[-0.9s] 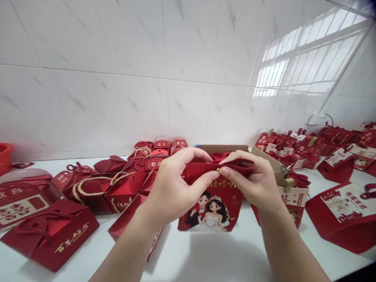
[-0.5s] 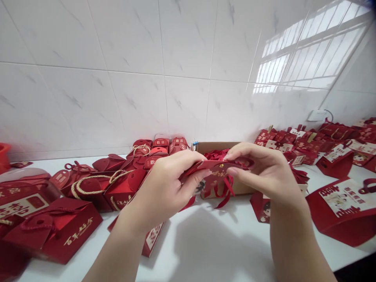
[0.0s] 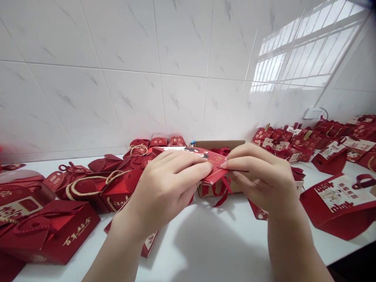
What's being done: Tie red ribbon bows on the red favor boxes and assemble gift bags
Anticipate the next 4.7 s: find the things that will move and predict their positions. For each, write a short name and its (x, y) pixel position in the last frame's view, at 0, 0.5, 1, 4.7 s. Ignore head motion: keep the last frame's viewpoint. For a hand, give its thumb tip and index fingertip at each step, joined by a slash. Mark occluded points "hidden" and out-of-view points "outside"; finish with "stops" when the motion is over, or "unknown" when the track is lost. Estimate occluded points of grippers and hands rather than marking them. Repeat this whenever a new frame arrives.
red gift bag with bride and groom print: (203, 161) (193, 153) (198, 152) hidden
left hand: (196, 172)/(210, 174) (195, 166)/(208, 170) (195, 166)/(212, 169) (207, 250)/(189, 225)
right hand: (232, 167)/(224, 171) (224, 165)/(222, 168) (224, 162)/(222, 169) (246, 161)/(250, 163)

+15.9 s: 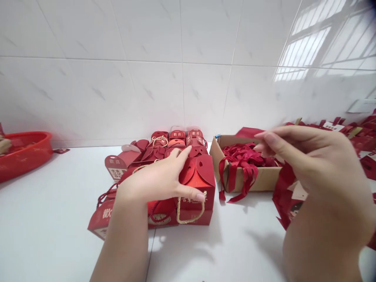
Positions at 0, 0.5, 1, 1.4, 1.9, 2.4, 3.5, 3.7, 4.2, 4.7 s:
red satin ribbon: (283, 180) (236, 176) (231, 182) (230, 184) (221, 182) (244, 144) (214, 184) (214, 184) (180, 132) (171, 137)
left hand: (203, 198)/(191, 148) (198, 174)/(198, 164) (201, 169)/(195, 171) (200, 160)/(204, 166) (204, 143)/(203, 142) (200, 170)/(196, 154) unknown
right hand: (265, 139)/(260, 141) (225, 152)/(222, 149) (221, 159)/(216, 158) (219, 164)/(213, 163) (211, 144)/(206, 155) (264, 122)/(249, 126) (194, 161)/(199, 176) (194, 158)/(196, 170) (232, 212)/(228, 214) (223, 164)/(226, 173)

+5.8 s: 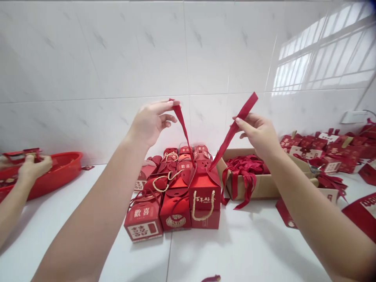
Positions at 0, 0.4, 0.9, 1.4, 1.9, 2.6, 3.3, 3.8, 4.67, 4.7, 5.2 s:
red favor box with gold rope handles: (205, 199) (205, 199) (205, 199) (205, 199) (205, 199) (205, 199) (205, 199) (205, 199) (211, 189) (212, 186) (271, 207)
red satin ribbon: (209, 167) (210, 167) (210, 164) (212, 164) (212, 124) (216, 130) (211, 137) (212, 140) (214, 170) (215, 168) (272, 189)
left hand: (175, 105)/(179, 105) (183, 107)/(183, 102) (182, 105)/(174, 93) (183, 101)/(177, 93) (211, 96)/(207, 96) (210, 114)/(208, 96) (211, 130)/(213, 124) (181, 135)/(182, 134) (154, 162)/(148, 165) (155, 159)/(149, 161) (191, 169)/(186, 170)
right hand: (235, 119)/(232, 119) (228, 107)/(225, 110) (221, 100)/(218, 102) (222, 101)/(219, 103) (206, 104)/(202, 105) (208, 108)/(210, 108) (213, 126)/(209, 135) (238, 129)/(231, 135) (291, 167)/(290, 178) (297, 165)/(296, 176) outside

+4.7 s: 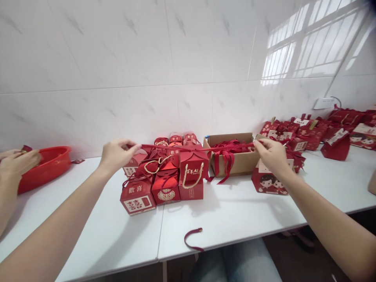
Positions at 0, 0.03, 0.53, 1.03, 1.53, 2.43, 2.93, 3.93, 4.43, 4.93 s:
red favor box with gold rope handles: (193, 167) (194, 164) (237, 172) (248, 201) (235, 202) (231, 205) (231, 207) (233, 208) stops
red satin ribbon: (194, 149) (194, 147) (236, 157) (250, 191) (234, 192) (232, 198) (233, 199) (237, 192) (233, 194) (233, 193)
left hand: (142, 146)/(137, 149) (142, 143)/(138, 146) (175, 149)/(171, 151) (195, 182)/(194, 175) (231, 207)/(229, 187) (230, 202)/(225, 201) (230, 201)/(225, 201) (242, 184)/(243, 186) (224, 190)/(225, 191) (225, 190)/(215, 194)
right hand: (255, 143)/(256, 152) (259, 141)/(259, 149) (336, 150)/(333, 158) (314, 182)/(313, 174) (248, 202)/(244, 195) (244, 196)/(251, 200) (257, 204)/(266, 214) (241, 195)/(239, 192) (240, 198)/(234, 197) (236, 193)/(235, 199)

